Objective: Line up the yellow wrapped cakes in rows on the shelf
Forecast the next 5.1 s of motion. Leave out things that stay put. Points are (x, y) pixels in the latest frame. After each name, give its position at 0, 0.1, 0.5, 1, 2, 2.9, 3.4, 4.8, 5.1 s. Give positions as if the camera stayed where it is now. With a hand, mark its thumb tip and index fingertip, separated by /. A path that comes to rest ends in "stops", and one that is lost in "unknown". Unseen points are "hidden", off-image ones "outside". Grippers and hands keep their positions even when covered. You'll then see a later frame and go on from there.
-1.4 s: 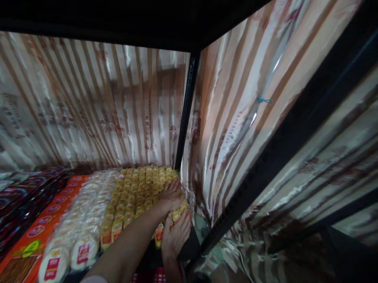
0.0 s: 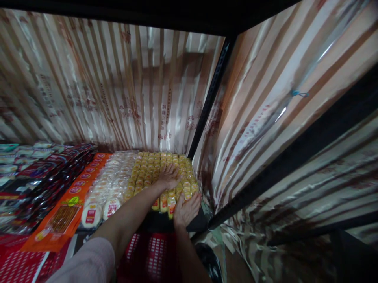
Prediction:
left hand: (182, 177)/(178, 169) (181, 180)/(177, 171) (180, 179)/(177, 171) (175, 181)/(172, 172) (165, 176)/(163, 168) (158, 172)/(153, 165) (152, 169)/(147, 161) (162, 232)/(169, 213) (163, 238)/(171, 218)

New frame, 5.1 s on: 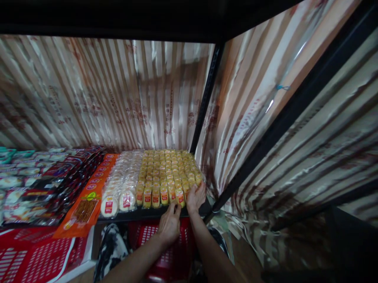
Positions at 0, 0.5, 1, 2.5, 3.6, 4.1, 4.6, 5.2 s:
left hand: (176, 221)/(181, 205) (176, 218)/(181, 202) (177, 220)/(181, 203) (173, 223)/(178, 202) (175, 221)/(183, 205) (175, 222)/(183, 205) (173, 224)/(179, 207) (160, 223)/(163, 204)
right hand: (196, 186)/(202, 182) (194, 194)/(202, 186) (189, 198)/(200, 187) (183, 201)/(194, 191) (183, 201)/(195, 190) (188, 203)/(193, 191) (188, 209)/(188, 196) (173, 216)/(169, 202)

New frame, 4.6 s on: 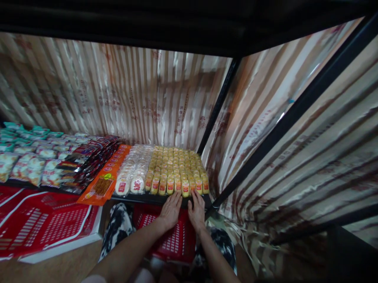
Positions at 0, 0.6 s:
left hand: (176, 211)/(183, 198) (164, 208)/(168, 193)
right hand: (191, 201)/(192, 190) (177, 204)/(175, 192)

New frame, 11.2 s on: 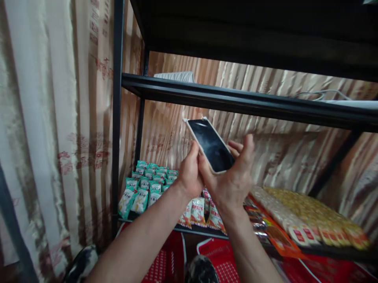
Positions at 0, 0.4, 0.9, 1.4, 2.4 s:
black smartphone in a pale case: (210, 145) (159, 201) (151, 239) (155, 247) (150, 262)
left hand: (197, 142)/(218, 141) (148, 200)/(165, 197) (142, 229)/(156, 228) (146, 238)/(164, 238) (141, 252)/(159, 250)
right hand: (200, 159)/(251, 135) (156, 236)/(175, 209) (169, 259)/(169, 234) (170, 266)/(171, 241) (172, 280)/(169, 254)

